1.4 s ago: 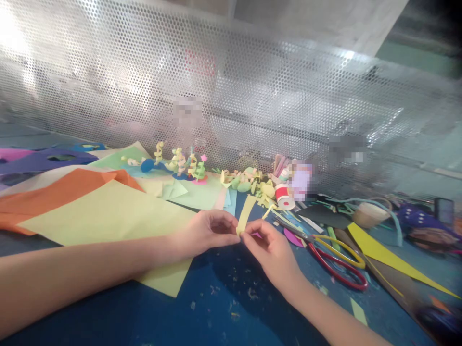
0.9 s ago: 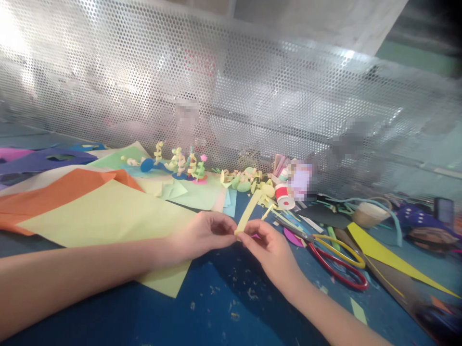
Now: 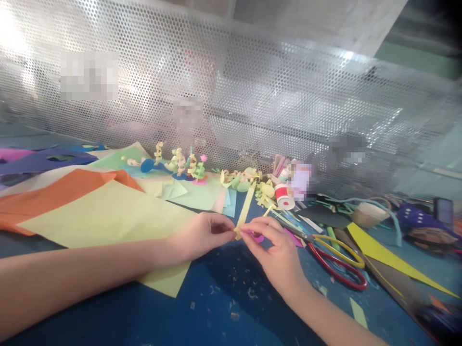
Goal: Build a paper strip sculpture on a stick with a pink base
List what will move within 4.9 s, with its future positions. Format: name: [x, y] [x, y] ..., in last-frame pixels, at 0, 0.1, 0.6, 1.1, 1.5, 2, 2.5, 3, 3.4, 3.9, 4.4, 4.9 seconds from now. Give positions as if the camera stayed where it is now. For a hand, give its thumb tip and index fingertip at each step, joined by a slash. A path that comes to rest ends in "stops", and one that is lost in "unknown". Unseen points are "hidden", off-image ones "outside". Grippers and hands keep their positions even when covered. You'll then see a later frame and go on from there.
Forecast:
pale yellow folded paper strip: [244, 213] [244, 215] [238, 230] [236, 236] [235, 236] [233, 234] [235, 230] [234, 224] [236, 221] [234, 222] [243, 223] [239, 226]
left hand: [236, 235]/[236, 240] [236, 235]/[237, 240] [236, 235]/[238, 236] [237, 229]/[237, 230] [238, 229]/[236, 233] [235, 226]/[234, 231] [236, 226]/[236, 230] [236, 236]/[236, 233] [238, 236]/[238, 237] [237, 238]/[238, 237] [239, 237]/[239, 237] [237, 237]/[236, 240]

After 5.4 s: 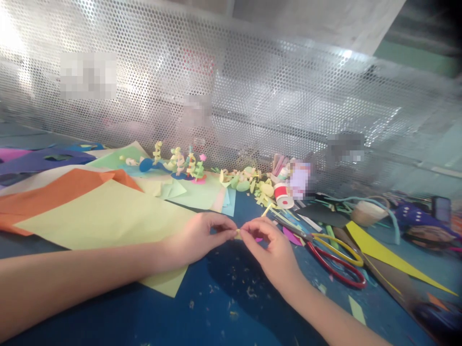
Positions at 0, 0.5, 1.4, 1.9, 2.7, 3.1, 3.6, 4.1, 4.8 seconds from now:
left hand: [237, 232]/[238, 237] [236, 227]/[236, 231] [236, 230]/[237, 228] [237, 232]/[238, 230] [238, 230]/[239, 227] [239, 231]/[239, 227] [237, 230]/[241, 233] [238, 236]/[240, 231] [237, 233]/[238, 224]
right hand: [243, 230]/[242, 234] [243, 227]/[240, 226] [243, 231]/[244, 231] [241, 232]/[245, 233] [245, 233]/[244, 231] [245, 232]/[242, 228] [245, 230]/[240, 223] [242, 231]/[242, 229] [241, 230]/[240, 231]

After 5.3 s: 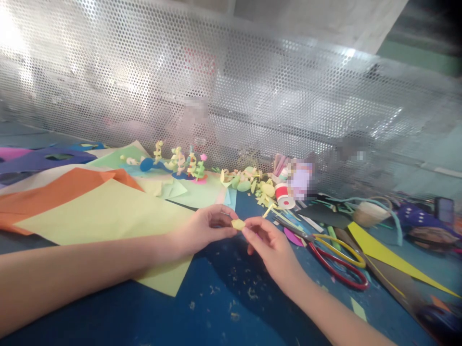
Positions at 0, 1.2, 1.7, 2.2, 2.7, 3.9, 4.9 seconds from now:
pale yellow folded paper strip: [238, 224] [235, 219] [234, 216] [229, 212] [231, 213] [234, 216] [238, 226]
scissors with red and yellow handles: [325, 252] [324, 248] [344, 232] [320, 238] [285, 247] [316, 213] [322, 249]
left hand: [238, 232]/[237, 222] [235, 224]/[232, 223] [232, 220]/[230, 221] [230, 212]/[229, 216] [232, 217]/[232, 220] [233, 219]/[231, 218] [241, 234]/[242, 223]
right hand: [244, 229]/[242, 228] [340, 253]/[338, 250] [331, 235]/[341, 240] unknown

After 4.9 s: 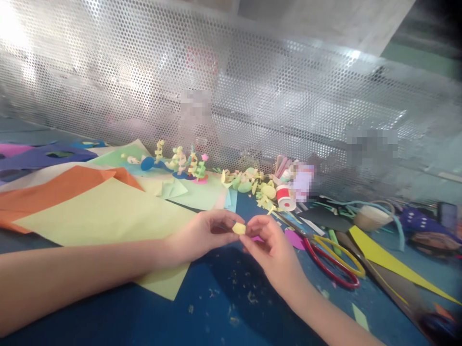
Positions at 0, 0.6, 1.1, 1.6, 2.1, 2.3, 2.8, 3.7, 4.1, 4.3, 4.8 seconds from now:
left hand: [241, 237]/[243, 226] [241, 239]/[241, 228] [242, 241]/[245, 231] [241, 237]/[248, 226] [242, 237]/[248, 226] [241, 237]/[248, 226] [242, 229]/[252, 232] [241, 227]/[245, 232] [244, 232]/[248, 233] [243, 234]/[244, 237] [242, 234]/[240, 229]

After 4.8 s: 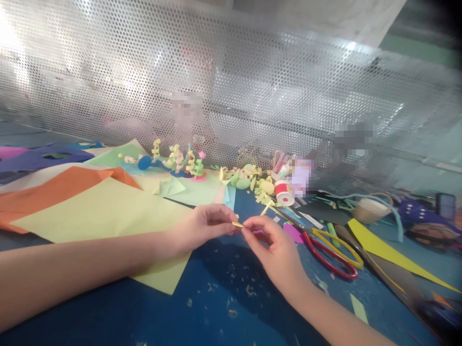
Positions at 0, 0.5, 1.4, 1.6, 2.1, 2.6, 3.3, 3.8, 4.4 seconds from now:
left hand: [238, 228]/[237, 224] [236, 227]/[238, 223] [238, 234]/[237, 230] [238, 234]/[237, 232] [238, 235]/[233, 241] [237, 228]/[237, 229] [238, 229]/[243, 227] [236, 228]/[236, 220] [239, 229]/[236, 225]

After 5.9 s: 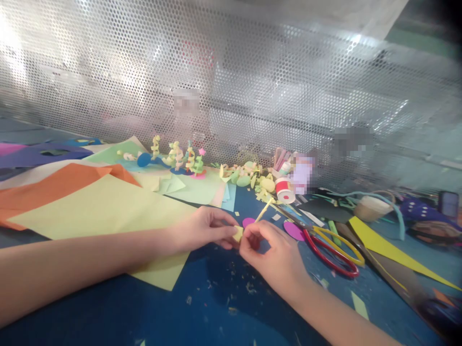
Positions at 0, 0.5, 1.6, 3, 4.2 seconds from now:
left hand: [240, 231]/[242, 231] [241, 232]/[242, 236] [240, 245]/[241, 227] [240, 240]/[243, 228] [238, 232]/[240, 222]
right hand: [247, 238]/[246, 242] [248, 240]/[245, 243] [249, 240]/[248, 243] [250, 239]/[248, 241] [248, 231]/[246, 229]

